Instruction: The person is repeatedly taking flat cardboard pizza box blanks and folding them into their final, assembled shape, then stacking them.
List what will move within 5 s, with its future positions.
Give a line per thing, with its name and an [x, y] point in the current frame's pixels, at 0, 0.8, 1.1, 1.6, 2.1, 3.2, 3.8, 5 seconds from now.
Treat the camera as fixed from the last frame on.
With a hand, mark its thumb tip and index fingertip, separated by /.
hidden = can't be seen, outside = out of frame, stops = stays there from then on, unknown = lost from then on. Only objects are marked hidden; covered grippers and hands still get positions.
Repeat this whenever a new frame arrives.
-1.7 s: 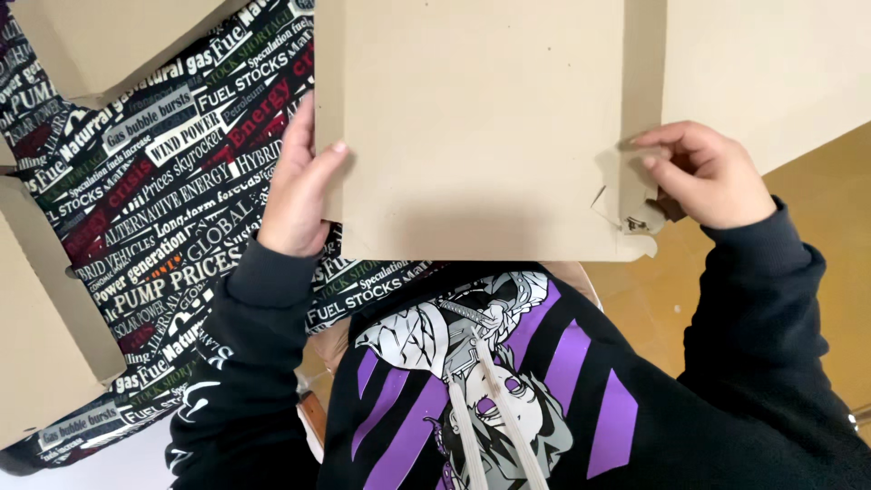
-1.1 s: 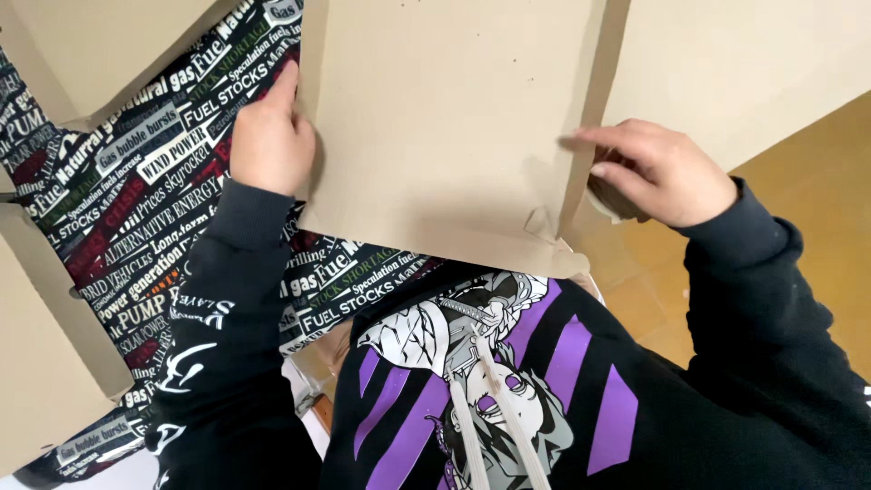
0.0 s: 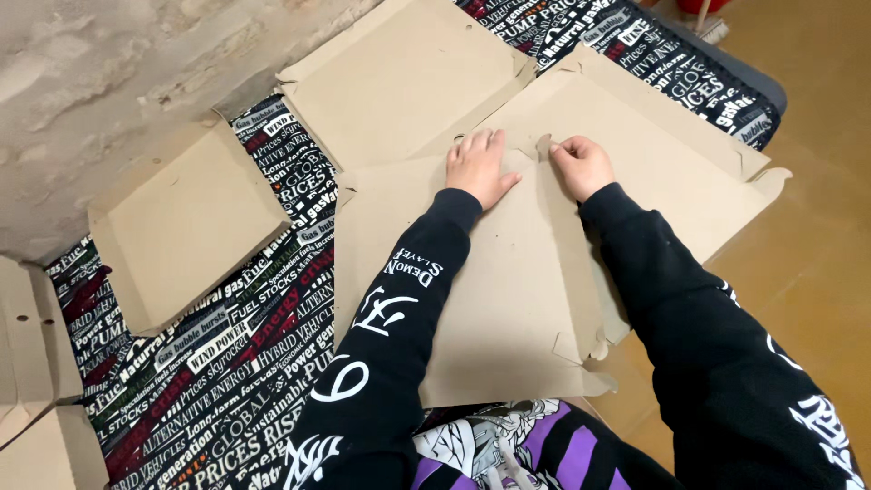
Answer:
cardboard pizza box base: [470, 283] [461, 288] [461, 288] [462, 287] [461, 288] [464, 281] [457, 282] [439, 272]
left hand: [517, 176]/[500, 132] [506, 172]/[501, 173] [506, 171]/[500, 174] [503, 166]/[499, 169] [501, 175]/[501, 172] [468, 173]/[468, 152] [368, 237]/[345, 203] [333, 248]/[328, 215]
right hand: [553, 148]/[555, 154] [532, 162]/[523, 152] [529, 162]/[521, 157] [537, 162]/[523, 153] [535, 154]/[531, 149] [534, 161]/[523, 146] [374, 172]/[354, 148] [345, 179]/[346, 180]

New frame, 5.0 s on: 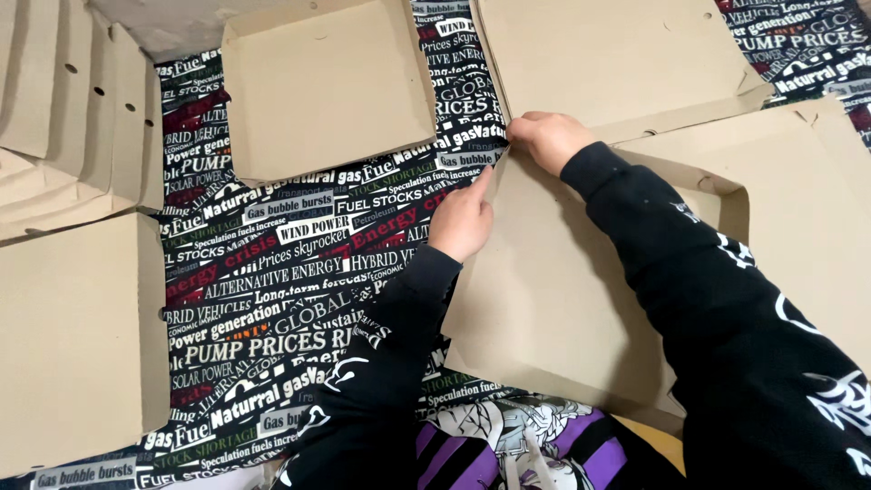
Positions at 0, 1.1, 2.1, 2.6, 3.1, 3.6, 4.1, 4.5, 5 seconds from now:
cardboard pizza box base: [572, 279] [578, 279] [579, 279] [580, 281] [594, 274] [591, 271] [466, 320] [405, 310] [392, 300]
left hand: [483, 205]/[490, 168] [492, 217]/[502, 176] [493, 204]/[497, 176] [496, 217]/[503, 179] [493, 209]/[499, 179] [454, 299]/[473, 251] [328, 384]/[335, 326] [288, 398]/[264, 351] [346, 455]/[298, 360]
right hand: [513, 136]/[513, 138] [531, 129]/[521, 134] [517, 155]/[505, 140] [519, 145]/[511, 141] unknown

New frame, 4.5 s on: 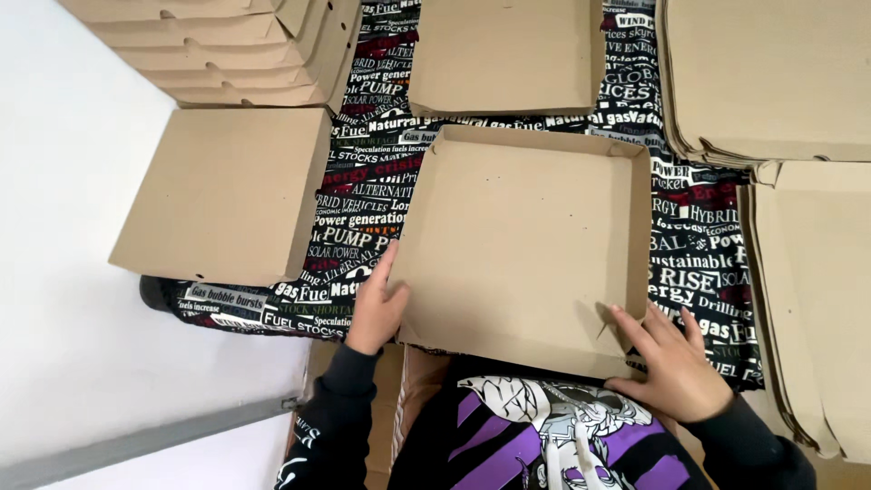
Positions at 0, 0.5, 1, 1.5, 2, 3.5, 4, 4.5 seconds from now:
cardboard pizza box base: [524, 248] [520, 230] [523, 238] [502, 233] [497, 228] hidden hidden [590, 245]
cardboard pizza box lid: [506, 48] [506, 48] [506, 48] [505, 55] [496, 72] [497, 220] [493, 218] [499, 206]
left hand: [404, 285]/[395, 241] [444, 345]/[424, 254] [407, 161]/[400, 143] [401, 99]/[404, 108] [405, 105]/[395, 84] [400, 217]/[388, 195] [407, 226]/[382, 198] [390, 238]/[381, 205]
right hand: [609, 393]/[613, 307] [611, 352]/[618, 305] [613, 341]/[627, 286] [600, 334]/[610, 274] [585, 325]/[612, 253] [586, 314]/[603, 253] [587, 320]/[613, 267] [579, 323]/[605, 265]

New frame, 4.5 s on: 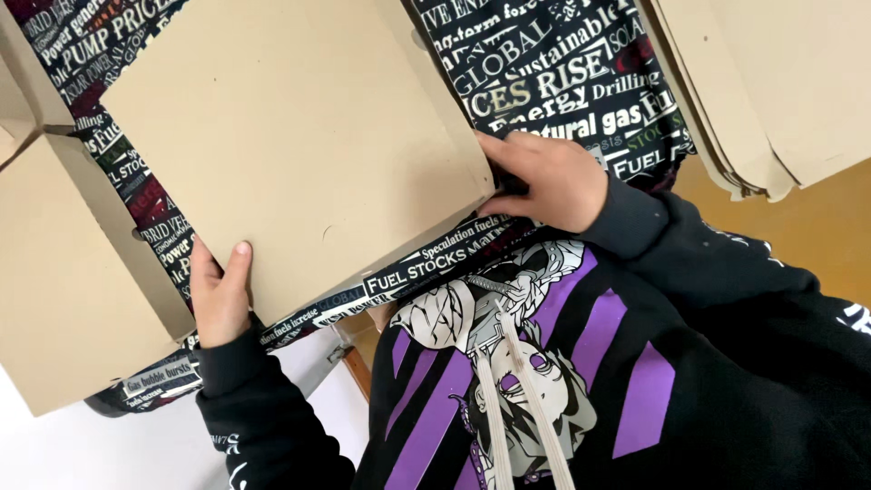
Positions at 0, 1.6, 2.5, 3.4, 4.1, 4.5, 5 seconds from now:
cardboard pizza box lid: [299, 150] [334, 147] [368, 111] [329, 100] [347, 98] [345, 94] [334, 88]
left hand: [243, 242]/[207, 212] [265, 232]/[267, 211] [272, 251]/[247, 214] [244, 191]/[223, 179] outside outside [217, 93]/[160, 66]

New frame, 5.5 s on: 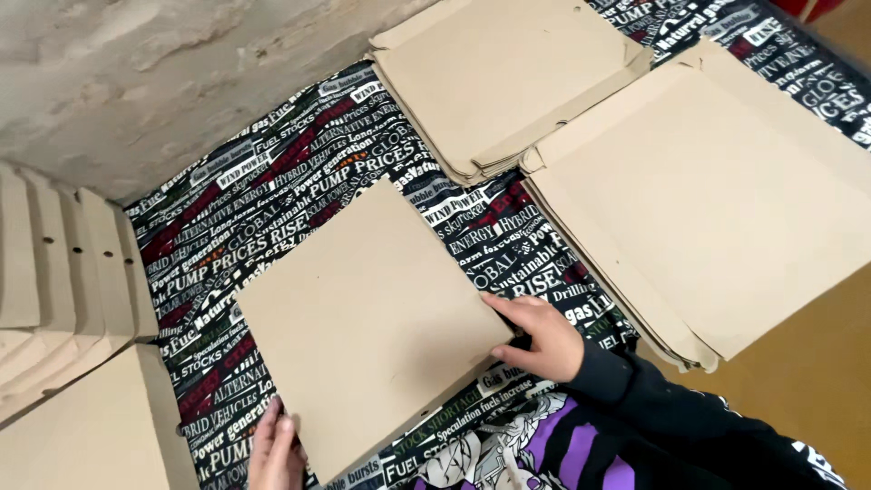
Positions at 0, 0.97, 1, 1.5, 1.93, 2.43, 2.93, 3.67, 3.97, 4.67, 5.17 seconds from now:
cardboard pizza box lid: [370, 327] [371, 238] [369, 240] [208, 319] [114, 434] [65, 489] [76, 476] outside stops
left hand: [287, 423]/[277, 403] [385, 387]/[364, 360] [386, 386]/[365, 361] outside outside outside outside unknown
right hand: [496, 349]/[486, 293] [472, 354]/[457, 296] [471, 358]/[453, 298] [511, 302]/[481, 266] [492, 315]/[466, 293] [489, 318]/[463, 298] [489, 323]/[463, 308] [593, 373]/[550, 346] [505, 179]/[499, 151] [465, 171]/[468, 148] [455, 170]/[464, 151]

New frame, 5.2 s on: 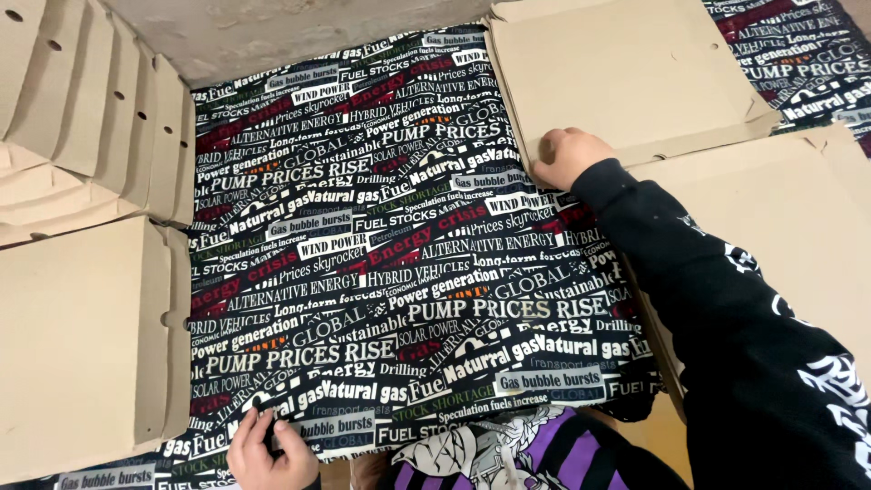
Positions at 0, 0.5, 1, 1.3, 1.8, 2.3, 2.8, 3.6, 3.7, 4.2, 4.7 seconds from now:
cardboard pizza box lid: [626, 79] [629, 82] [625, 75] [621, 73] [381, 312] [369, 326] [363, 331] [426, 287] [424, 293] [344, 267] [346, 273]
left hand: [273, 420]/[265, 413] [273, 422]/[266, 413] [282, 422]/[274, 409] [288, 421]/[281, 408] [336, 429]/[306, 394] [341, 420]/[342, 414] [345, 415]/[350, 411] [369, 410]/[368, 405] [357, 405]/[358, 406] [347, 325]/[336, 306] [357, 358]/[356, 354]
right hand: [533, 162]/[547, 146] [537, 154]/[539, 150] [567, 149]/[570, 150] [557, 83]/[569, 100] [330, 420]/[344, 412] [388, 437]/[371, 397] [369, 419]/[378, 408] [381, 450]/[371, 411] [399, 433]/[383, 390] [482, 357]/[473, 311] [374, 347]/[371, 335]

